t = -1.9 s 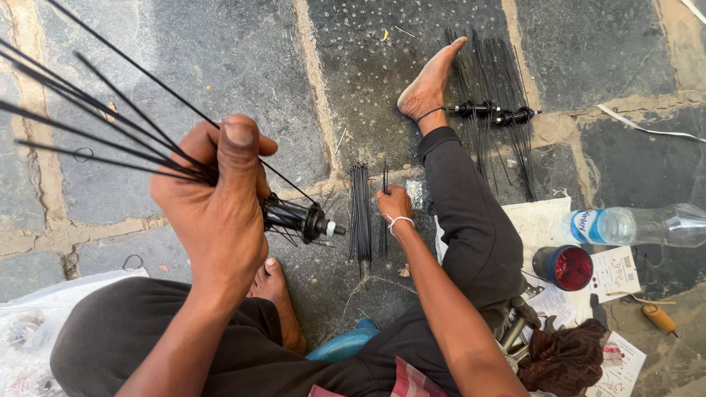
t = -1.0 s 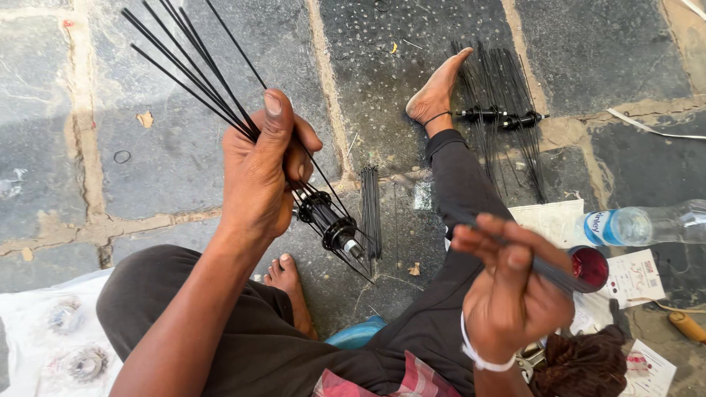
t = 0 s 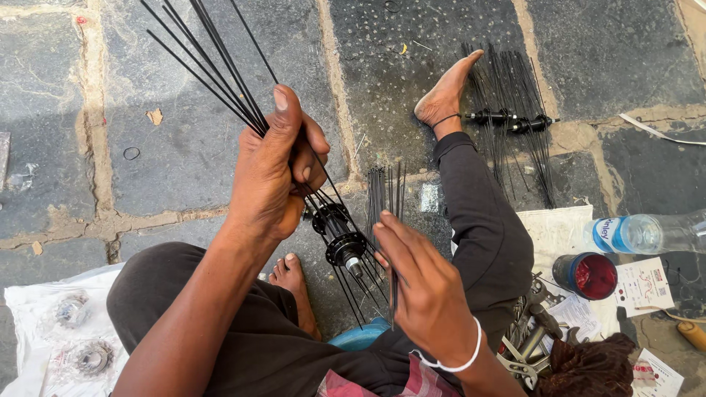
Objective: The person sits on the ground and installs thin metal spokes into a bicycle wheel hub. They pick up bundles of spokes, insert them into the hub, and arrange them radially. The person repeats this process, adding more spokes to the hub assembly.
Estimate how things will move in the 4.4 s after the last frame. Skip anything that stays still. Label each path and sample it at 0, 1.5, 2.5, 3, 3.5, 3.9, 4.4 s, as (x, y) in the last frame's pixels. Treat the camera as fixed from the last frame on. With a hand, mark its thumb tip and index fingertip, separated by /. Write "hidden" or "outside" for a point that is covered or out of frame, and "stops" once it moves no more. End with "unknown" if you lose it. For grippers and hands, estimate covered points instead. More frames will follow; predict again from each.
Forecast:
black wheel hub with spokes: (338, 233) (326, 234) (331, 212) (335, 194) stops
bundle of black spokes: (393, 243) (480, 290) (385, 196) (507, 257) (488, 257) (479, 251) (404, 213)
left hand: (276, 95)/(316, 152) (239, 76)/(273, 132) (207, 67)/(255, 116) (191, 69)/(246, 111) (191, 72)/(245, 113) stops
right hand: (391, 260)/(388, 237) (483, 284)/(479, 259) (382, 196)/(366, 169) (491, 238)/(516, 230) (471, 240)/(497, 231) (463, 236)/(488, 225) (415, 212)/(415, 196)

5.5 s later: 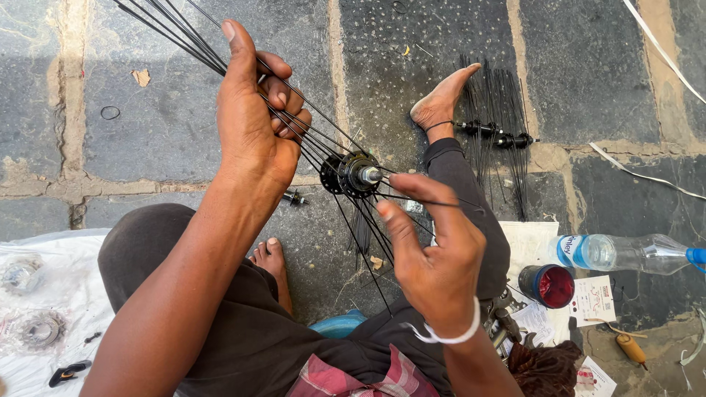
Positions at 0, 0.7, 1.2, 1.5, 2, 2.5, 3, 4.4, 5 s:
black wheel hub with spokes: (351, 174) (313, 141) (316, 131) (310, 128) (311, 120) (312, 119) (307, 125) (355, 161) (350, 162)
bundle of black spokes: hidden hidden hidden hidden hidden (372, 208) (392, 204) (458, 222) (379, 209)
left hand: (220, 28)/(275, 78) (228, 60)/(259, 90) (231, 46)/(269, 87) (232, 47)/(271, 85) (226, 45)/(273, 96) (231, 43)/(276, 97) (228, 29)/(280, 87) (193, 112)/(253, 122) (192, 113)/(251, 123)
right hand: (394, 208)/(413, 183) (397, 247)/(420, 249) (393, 207)/(395, 203) (393, 202)/(401, 210) (382, 205)/(396, 195) (371, 201)/(379, 195) (394, 193)/(397, 197) (445, 206)/(445, 211) (374, 208)/(380, 200)

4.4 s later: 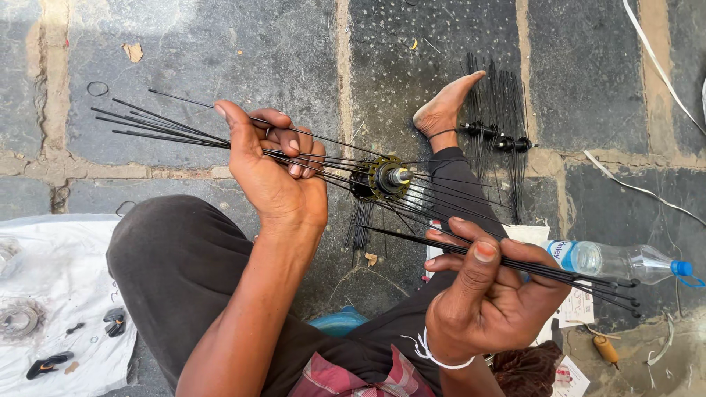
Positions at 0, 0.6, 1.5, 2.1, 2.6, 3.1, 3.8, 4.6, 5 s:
bundle of black spokes: (496, 259) (408, 234) (410, 233) (504, 259) (488, 238) (562, 264) (564, 212) (448, 206) hidden
left hand: (210, 110)/(275, 127) (208, 111)/(273, 128) (213, 110)/(276, 127) (211, 112)/(276, 128) (213, 107)/(276, 125) (215, 108)/(279, 128) (217, 112)/(279, 131) (232, 112)/(294, 134) (232, 112)/(293, 135)
right hand: (489, 244)/(478, 243) (403, 233)/(409, 225) (405, 235)/(412, 228) (498, 229)/(515, 231) (466, 220)/(472, 211) (610, 279)/(617, 260) (572, 211)/(568, 179) (423, 190)/(436, 168) (404, 195)/(431, 149)

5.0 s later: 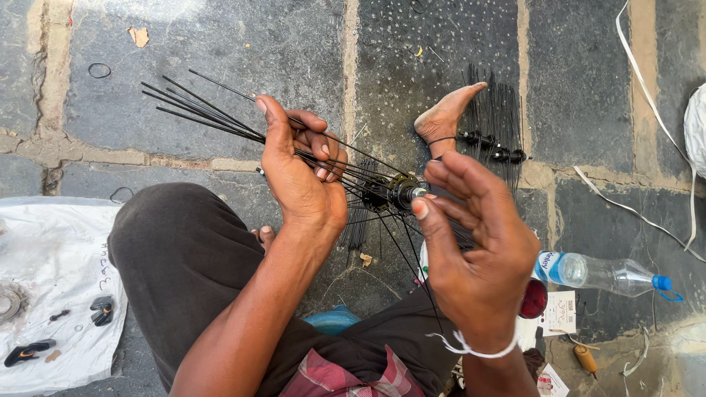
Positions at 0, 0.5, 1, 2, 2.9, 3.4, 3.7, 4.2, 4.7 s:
black wheel hub with spokes: (390, 192) (340, 157) (343, 135) (331, 161) (375, 197) stops
bundle of black spokes: hidden hidden (361, 205) (391, 196) (508, 285) (447, 254) (506, 287) (450, 248) (543, 258)
left hand: (252, 104)/(311, 131) (227, 97)/(284, 128) (226, 94)/(276, 120) (216, 88)/(273, 125) (270, 80)/(320, 125) (268, 84)/(320, 126) (262, 77)/(313, 124) (263, 80)/(311, 126) (245, 77)/(298, 120)
right hand: (422, 195)/(453, 152) (400, 196)/(395, 197) (362, 190)/(372, 187) (401, 188)/(402, 190) (515, 288)/(507, 268) (446, 241)/(445, 226) (532, 293)/(519, 267) (457, 251)/(450, 226) (547, 242)/(534, 230)

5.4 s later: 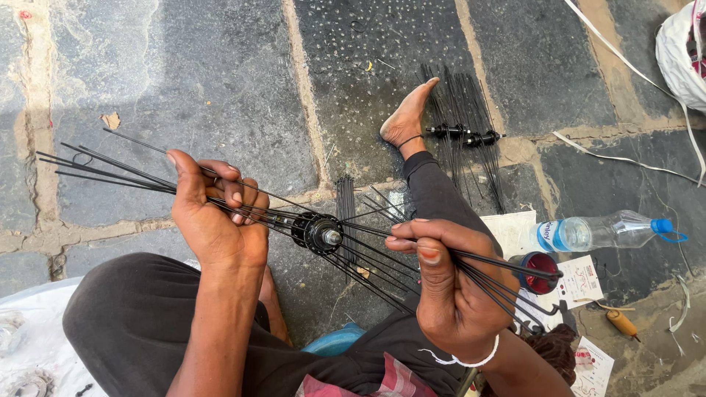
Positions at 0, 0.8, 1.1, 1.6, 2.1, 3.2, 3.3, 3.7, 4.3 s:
black wheel hub with spokes: (316, 232) (317, 228) (319, 229) (318, 221) stops
bundle of black spokes: (452, 256) (460, 247) (377, 219) (456, 186) (510, 169) (463, 185) (462, 187) (478, 207) (437, 181)
right hand: (434, 245)/(430, 224) (437, 237)/(432, 214) (375, 227)/(375, 209) (431, 174)/(426, 167) (491, 157)/(491, 143) (444, 172)/(464, 171) (440, 175)/(463, 171) (463, 191)/(492, 188) (419, 190)/(418, 175)

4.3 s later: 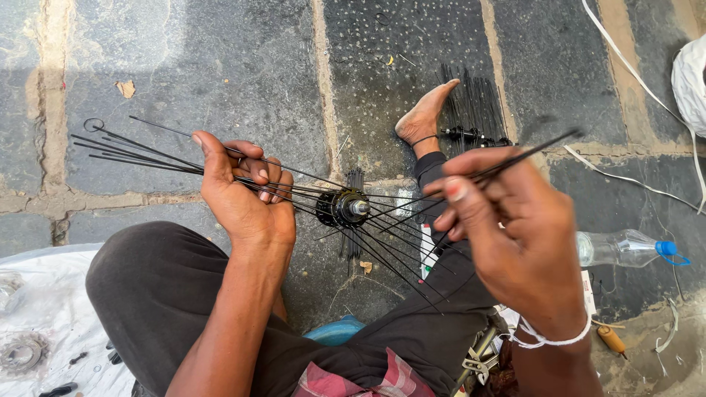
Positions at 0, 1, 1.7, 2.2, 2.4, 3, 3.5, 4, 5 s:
black wheel hub with spokes: (342, 208) (347, 211) (346, 212) (343, 212) (328, 211) (305, 189) (330, 220) (332, 230) (319, 216)
bundle of black spokes: (474, 180) (413, 216) (493, 208) hidden hidden hidden hidden hidden hidden
single black spoke: hidden hidden hidden hidden hidden (363, 209) (479, 268) (394, 252) hidden
left hand: (189, 139)/(248, 159) (192, 138)/(252, 160) (191, 140)/(253, 161) (187, 139)/(248, 159) (177, 136)/(239, 161) (171, 129)/(236, 161) (200, 132)/(264, 163) (207, 134)/(268, 165) (361, 121)/(371, 147)
right hand: (455, 187)/(455, 172) (403, 235)/(403, 221) (459, 197)/(471, 180) (459, 189)/(463, 168) (417, 172)/(412, 171) (366, 205)/(368, 196) (504, 262)/(525, 260) (405, 259)/(421, 239) (439, 131)/(434, 119)

